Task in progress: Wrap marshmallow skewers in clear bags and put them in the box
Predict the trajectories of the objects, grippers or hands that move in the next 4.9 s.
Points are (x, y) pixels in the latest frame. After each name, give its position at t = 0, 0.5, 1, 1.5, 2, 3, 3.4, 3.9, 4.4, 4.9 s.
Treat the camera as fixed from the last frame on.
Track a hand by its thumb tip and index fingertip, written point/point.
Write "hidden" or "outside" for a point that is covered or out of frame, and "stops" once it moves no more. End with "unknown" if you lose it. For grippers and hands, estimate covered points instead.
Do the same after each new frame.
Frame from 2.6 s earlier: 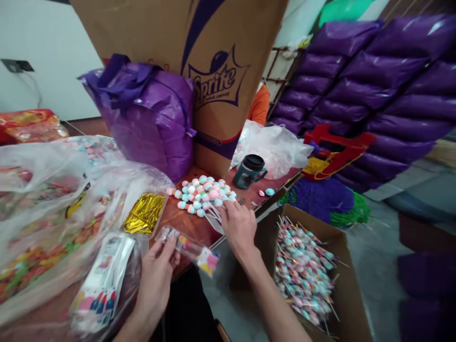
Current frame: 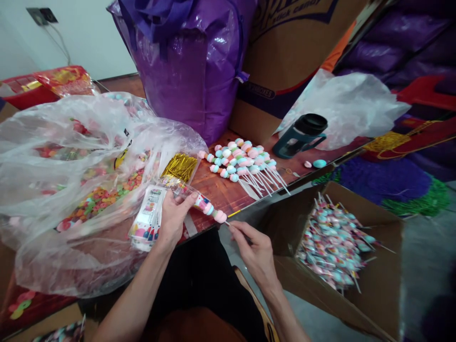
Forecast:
marshmallow skewer: (208, 208) (209, 205) (203, 207) (204, 200) (198, 196) (141, 186) (153, 179) (195, 183) (195, 188) (198, 187)
clear printed candy bag: (193, 198) (193, 196) (193, 195) (200, 195) (198, 196) (141, 184) (153, 177) (196, 181) (196, 185) (199, 184)
gold twist tie: hidden hidden hidden hidden hidden hidden (177, 177) (186, 203) (189, 211) (189, 209)
left hand: (199, 193)/(188, 189) (197, 191)/(194, 192) (193, 190)/(190, 192) (208, 198)/(206, 198) (208, 202)/(209, 202) (148, 201)/(156, 203) (156, 197)/(157, 201) (185, 203)/(184, 205) (188, 206)/(187, 214) (187, 203)/(188, 216)
right hand: (232, 227)/(226, 228) (234, 227)/(226, 223) (222, 236)/(216, 240) (222, 228)/(214, 228) (216, 222)/(213, 234) (180, 177)/(180, 180) (181, 177)/(179, 182) (185, 202)/(191, 208) (192, 209)/(197, 213) (190, 204)/(196, 210)

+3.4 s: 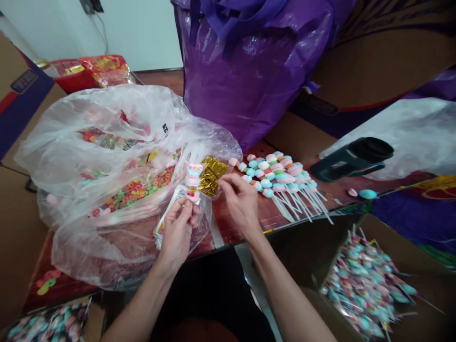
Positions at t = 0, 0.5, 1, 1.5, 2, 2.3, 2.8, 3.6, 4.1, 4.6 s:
marshmallow skewer: (194, 181) (238, 193) (241, 200) (243, 199) (235, 199) (232, 193) (246, 198) (286, 229) hidden hidden
clear printed candy bag: (194, 179) (239, 192) (242, 197) (245, 196) (236, 196) (233, 190) (247, 196) (285, 226) hidden hidden
gold twist tie: (216, 182) (224, 213) (232, 225) (230, 221) (229, 220) (234, 218) (235, 224) (286, 262) hidden hidden
clear printed candy bag: hidden hidden hidden hidden hidden hidden hidden (186, 216) (187, 218) (232, 218)
left hand: (197, 202)/(194, 205) (224, 213)/(220, 215) (239, 222)/(228, 227) (232, 215)/(228, 228) (234, 217)/(226, 223) (236, 214)/(227, 214) (241, 215)/(239, 217) (229, 238)/(232, 239) (186, 211)/(186, 213) (227, 216)/(222, 214)
right hand: (220, 183)/(216, 188) (226, 212)/(229, 220) (236, 223)/(238, 228) (234, 217)/(237, 224) (231, 219)/(234, 227) (246, 225)/(237, 219) (244, 220)/(239, 224) (295, 267)/(284, 269) (324, 252)/(323, 248) (235, 221)/(232, 229)

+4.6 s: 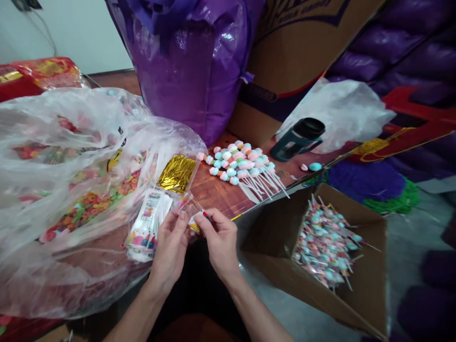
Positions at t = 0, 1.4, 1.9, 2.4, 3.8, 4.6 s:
marshmallow skewer: hidden (221, 198) (208, 216) (199, 215) (188, 202) (148, 194)
clear printed candy bag: (190, 213) (176, 194) (186, 204) (186, 204) (186, 201) (144, 191)
left hand: (186, 211)/(184, 210) (163, 186)/(162, 192) (173, 193)/(172, 192) (184, 196)/(180, 193) (198, 206)/(197, 205) (160, 210)/(165, 203)
right hand: (196, 215)/(195, 223) (239, 215)/(236, 217) (229, 227)/(226, 232) (218, 230)/(213, 234) (207, 222)/(206, 236) (168, 214)/(172, 235)

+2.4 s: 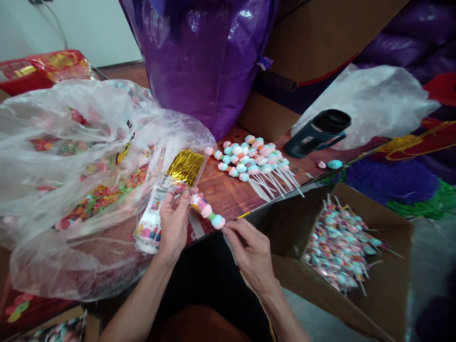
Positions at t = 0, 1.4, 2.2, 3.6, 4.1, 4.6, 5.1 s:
marshmallow skewer: (207, 211) (196, 198) (156, 188) (198, 180) (205, 190) (206, 190) (208, 187)
clear printed candy bag: (194, 199) (194, 196) (152, 185) (197, 178) (205, 187) (206, 187) (208, 185)
gold twist tie: hidden hidden hidden (194, 203) (200, 214) (201, 211) (206, 208)
left hand: (192, 191)/(188, 188) (206, 202)/(205, 200) (168, 204)/(173, 198) unknown
right hand: (226, 227)/(221, 231) (216, 218)/(214, 232) (175, 208)/(180, 229) (201, 202)/(203, 207) (202, 209)/(207, 214) (207, 210)/(208, 220) (210, 214)/(203, 217)

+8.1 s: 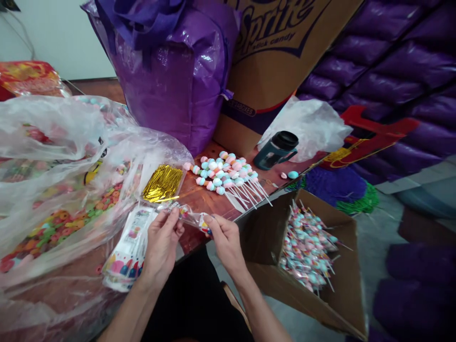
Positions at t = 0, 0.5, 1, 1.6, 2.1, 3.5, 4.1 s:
marshmallow skewer: hidden (238, 179) (213, 218) (198, 230) (185, 232) (183, 226) (176, 219)
clear printed candy bag: (190, 217) (187, 212) (164, 215) (178, 224) (170, 226) stops
left hand: (183, 208)/(178, 212) (172, 200)/(170, 203) (151, 199)/(151, 202) (164, 207)/(165, 208) (169, 209)/(171, 209) (185, 218)/(186, 218) (184, 221)/(188, 220)
right hand: (206, 215)/(213, 236) (234, 189)/(230, 187) (230, 239)/(227, 239) (220, 247)/(214, 251) (206, 250)/(200, 256) (195, 242)/(198, 253) (194, 241)/(193, 256)

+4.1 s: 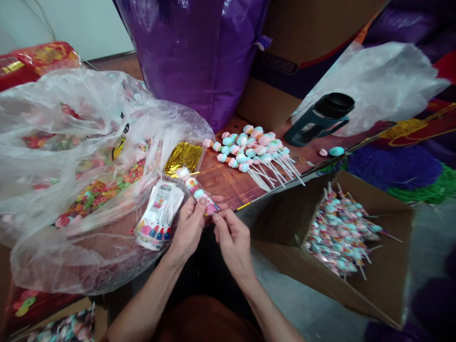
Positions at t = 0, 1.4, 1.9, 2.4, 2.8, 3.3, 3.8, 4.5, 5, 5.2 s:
marshmallow skewer: (198, 193) (159, 182) (194, 184) (201, 182) (203, 186) (203, 185) (218, 187) (277, 213) hidden hidden
clear printed candy bag: (197, 191) (159, 179) (195, 181) (201, 179) (204, 183) (204, 182) (219, 184) (277, 208) hidden hidden
gold twist tie: hidden hidden (181, 206) (195, 204) (200, 210) (206, 211) (214, 213) (279, 245) hidden hidden
left hand: (207, 194)/(210, 194) (168, 198)/(166, 206) (187, 201)/(181, 202) (195, 200)/(193, 208) (201, 206)/(197, 212) (203, 205)/(203, 207) (212, 201)/(216, 204) (285, 242)/(277, 228) (166, 212)/(168, 205) (162, 204)/(162, 207)
right hand: (216, 214)/(215, 228) (194, 172)/(192, 176) (189, 210)/(193, 215) (199, 205)/(200, 210) (203, 209)/(206, 215) (214, 211)/(203, 210) (222, 209)/(218, 217) (285, 251)/(272, 245) (312, 232)/(321, 238) (263, 222)/(265, 218)

